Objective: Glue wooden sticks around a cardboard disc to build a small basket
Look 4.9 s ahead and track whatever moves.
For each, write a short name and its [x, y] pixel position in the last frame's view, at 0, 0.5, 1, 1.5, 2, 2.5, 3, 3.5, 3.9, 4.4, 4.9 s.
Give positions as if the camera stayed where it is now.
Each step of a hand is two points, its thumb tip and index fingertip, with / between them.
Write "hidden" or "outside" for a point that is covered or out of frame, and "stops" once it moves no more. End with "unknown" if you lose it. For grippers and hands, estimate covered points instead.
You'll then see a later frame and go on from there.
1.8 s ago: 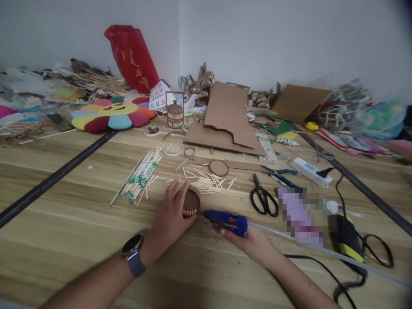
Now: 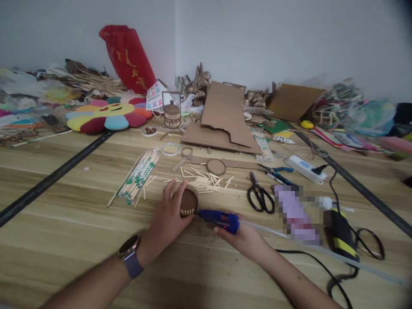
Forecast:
blue hot glue gun: [223, 220] [222, 220] [228, 236] [225, 238] stops
right hand: [213, 227]/[212, 222] [213, 226]/[213, 221] [232, 242]/[236, 251] [221, 193]/[220, 197] [215, 184]/[214, 185] [218, 183]/[217, 185] [219, 187]/[215, 190] [206, 208]/[202, 209] [202, 211]/[195, 213] [199, 211]/[194, 214] [199, 209]/[196, 212]

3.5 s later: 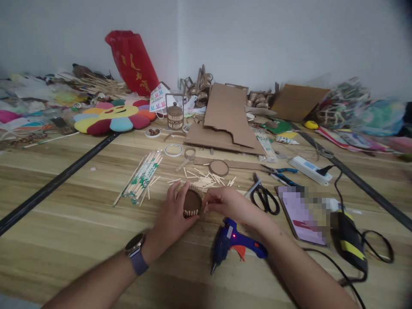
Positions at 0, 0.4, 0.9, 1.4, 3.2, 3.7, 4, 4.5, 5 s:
blue hot glue gun: [229, 238] [229, 238] [229, 238] [229, 238] [227, 235] [234, 214] [239, 220] [232, 214] [227, 216]
right hand: [209, 208]/[205, 209] [205, 211]/[198, 213] [202, 211]/[197, 214] [202, 210]/[199, 212] [246, 242]/[237, 239] [242, 226]/[237, 219] [236, 229]/[239, 231] [223, 223]/[218, 220] [218, 224]/[214, 216]

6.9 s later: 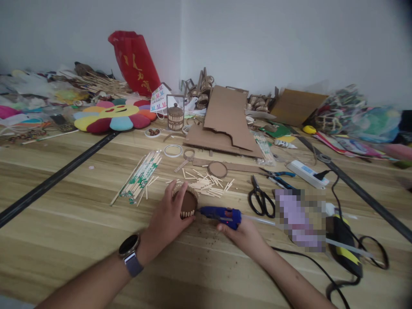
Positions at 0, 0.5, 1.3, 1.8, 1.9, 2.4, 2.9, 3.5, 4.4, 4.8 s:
blue hot glue gun: [225, 215] [227, 235] [224, 236] stops
right hand: [214, 223]/[210, 215] [229, 233]/[242, 244] [219, 194]/[215, 193] [218, 196]/[214, 197] [218, 197]/[213, 197] [215, 206]/[208, 208] [204, 211]/[194, 211] [200, 211]/[190, 208] stops

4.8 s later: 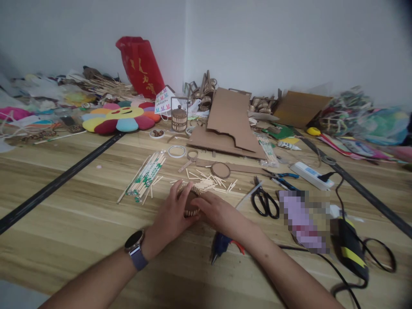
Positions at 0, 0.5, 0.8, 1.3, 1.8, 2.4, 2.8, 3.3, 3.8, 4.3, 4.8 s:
blue hot glue gun: [223, 243] [229, 233] [229, 233] [233, 230] [245, 222] [233, 223] [229, 223] stops
right hand: [201, 211]/[193, 210] [240, 242]/[244, 237] [242, 239]/[242, 238] [252, 237]/[241, 229] [239, 230]/[243, 226] [221, 228]/[221, 227] [219, 228]/[219, 224] [217, 228]/[220, 227] stops

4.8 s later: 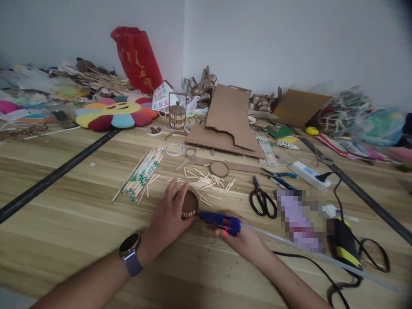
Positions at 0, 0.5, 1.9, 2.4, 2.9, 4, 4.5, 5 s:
blue hot glue gun: [224, 221] [225, 220] [226, 240] stops
right hand: [213, 228]/[218, 228] [214, 224]/[215, 221] [220, 194]/[213, 191] [220, 205]/[215, 207] [201, 213]/[198, 213] [196, 214]/[197, 212] [196, 213]/[195, 210] [248, 246]/[243, 238]

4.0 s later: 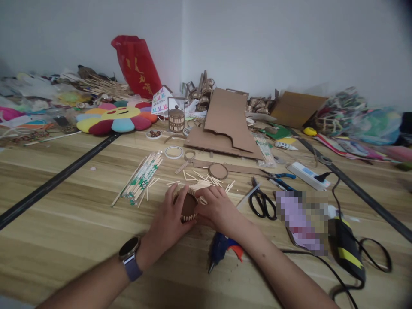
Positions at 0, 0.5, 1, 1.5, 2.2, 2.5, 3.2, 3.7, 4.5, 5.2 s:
blue hot glue gun: [223, 244] [223, 244] [223, 244] [228, 231] [246, 227] [236, 220] [227, 224] [224, 224] [224, 225] [231, 236]
right hand: [196, 217]/[197, 215] [196, 216]/[195, 213] [248, 248]/[243, 240] [247, 235]/[235, 228] [236, 239]/[240, 236] [226, 229]/[224, 227] [217, 233]/[215, 228] [216, 233]/[215, 228] [216, 232]/[214, 225] [231, 249]/[232, 253]

